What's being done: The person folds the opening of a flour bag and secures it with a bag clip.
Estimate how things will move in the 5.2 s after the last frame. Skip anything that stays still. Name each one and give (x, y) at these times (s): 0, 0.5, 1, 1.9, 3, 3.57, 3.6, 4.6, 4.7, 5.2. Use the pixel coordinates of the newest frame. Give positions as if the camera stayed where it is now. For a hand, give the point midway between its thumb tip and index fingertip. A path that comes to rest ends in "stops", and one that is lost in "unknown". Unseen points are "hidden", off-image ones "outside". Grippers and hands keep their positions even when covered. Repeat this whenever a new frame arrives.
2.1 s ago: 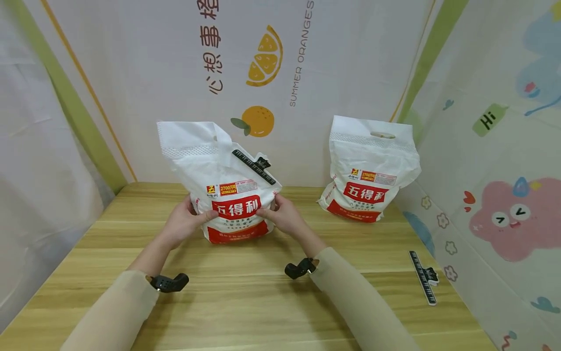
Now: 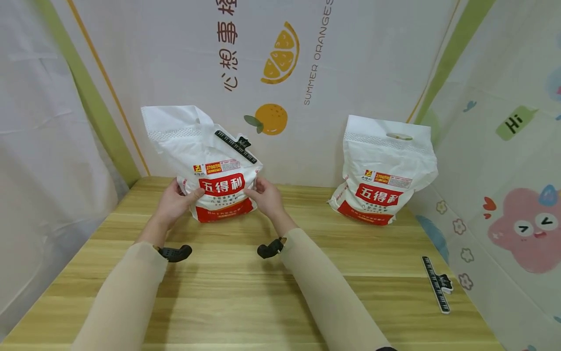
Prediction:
left hand: (194, 182) (193, 180) (193, 181) (194, 199) (252, 216) (281, 210) (284, 209) (336, 178) (337, 177) (347, 182)
right hand: (244, 183) (243, 183) (244, 184) (263, 206) (324, 223) (367, 208) (371, 206) (409, 190) (407, 189) (395, 185)

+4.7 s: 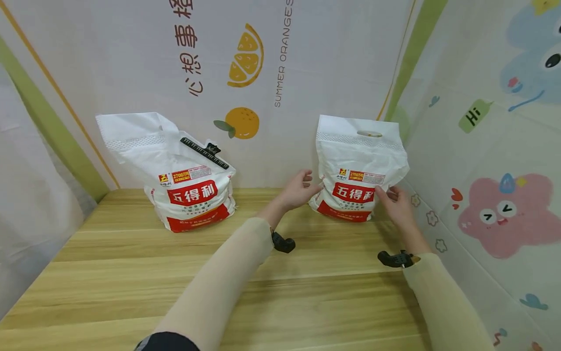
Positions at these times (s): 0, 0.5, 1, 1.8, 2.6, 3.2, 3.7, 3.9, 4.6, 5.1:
white flour bag with red label: (357, 169) (356, 169) (356, 170) (346, 176) (328, 186) (312, 190) (296, 197) (290, 199) (269, 202) (261, 203)
left hand: (312, 178) (323, 182) (320, 184) (309, 192) (305, 207) (288, 209) (276, 217) (270, 219) (248, 224) (241, 225)
right hand: (382, 185) (370, 182) (369, 183) (358, 192) (342, 201) (329, 207) (317, 214) (311, 215) (294, 220) (286, 220)

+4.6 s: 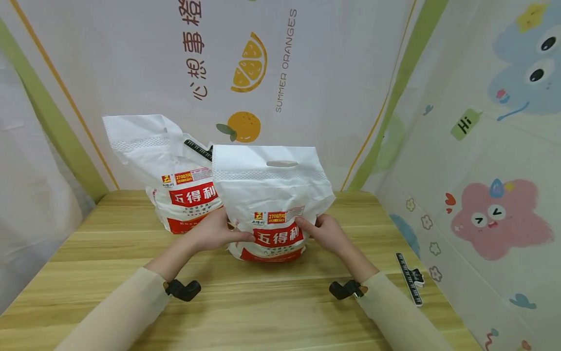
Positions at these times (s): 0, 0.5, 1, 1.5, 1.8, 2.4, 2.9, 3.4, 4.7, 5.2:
left hand: (249, 225) (242, 226) (234, 221) (216, 189) (214, 190) (217, 183) (217, 177) (217, 174) (291, 161) (287, 165)
right hand: (293, 222) (286, 222) (293, 217) (315, 199) (318, 199) (313, 196) (314, 192) (311, 181) (310, 199) (311, 199)

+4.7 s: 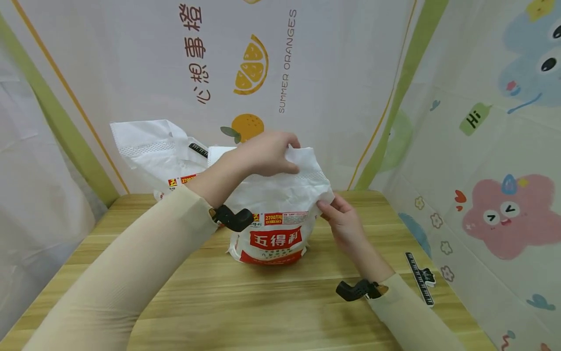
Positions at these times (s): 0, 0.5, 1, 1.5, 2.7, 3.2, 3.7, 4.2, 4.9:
left hand: (293, 161) (289, 166) (294, 168) (292, 172) (297, 181) (290, 176) (285, 175) (286, 175) (289, 181)
right hand: (315, 199) (315, 199) (309, 197) (310, 201) (321, 204) (312, 202) (308, 202) (305, 201) (300, 197)

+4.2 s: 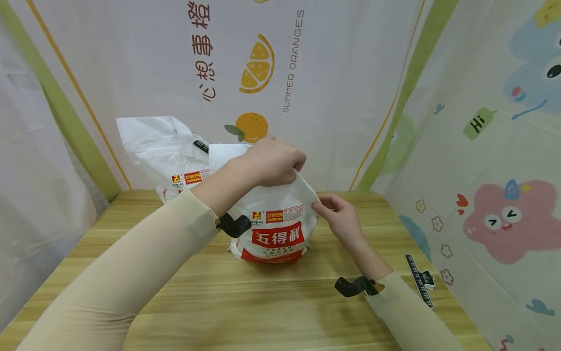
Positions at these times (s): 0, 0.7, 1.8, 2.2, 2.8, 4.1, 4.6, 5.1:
right hand: (308, 201) (303, 197) (295, 190) (294, 191) (289, 197) (301, 205) (308, 208) (313, 212)

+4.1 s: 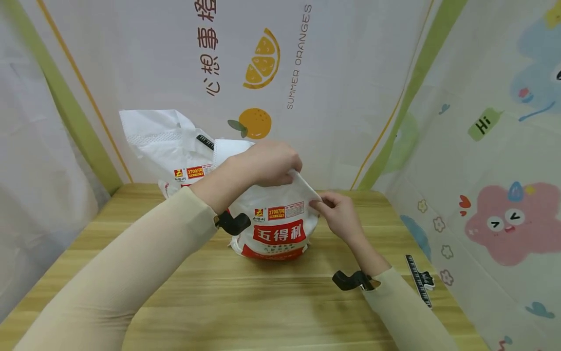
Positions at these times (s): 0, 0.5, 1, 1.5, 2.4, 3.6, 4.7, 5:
black and white bag clip: (421, 280) (421, 280) (421, 280) (421, 280) (421, 280) hidden (408, 277) (407, 264)
right hand: (305, 203) (312, 205) (316, 210) (316, 209) (375, 230) unknown

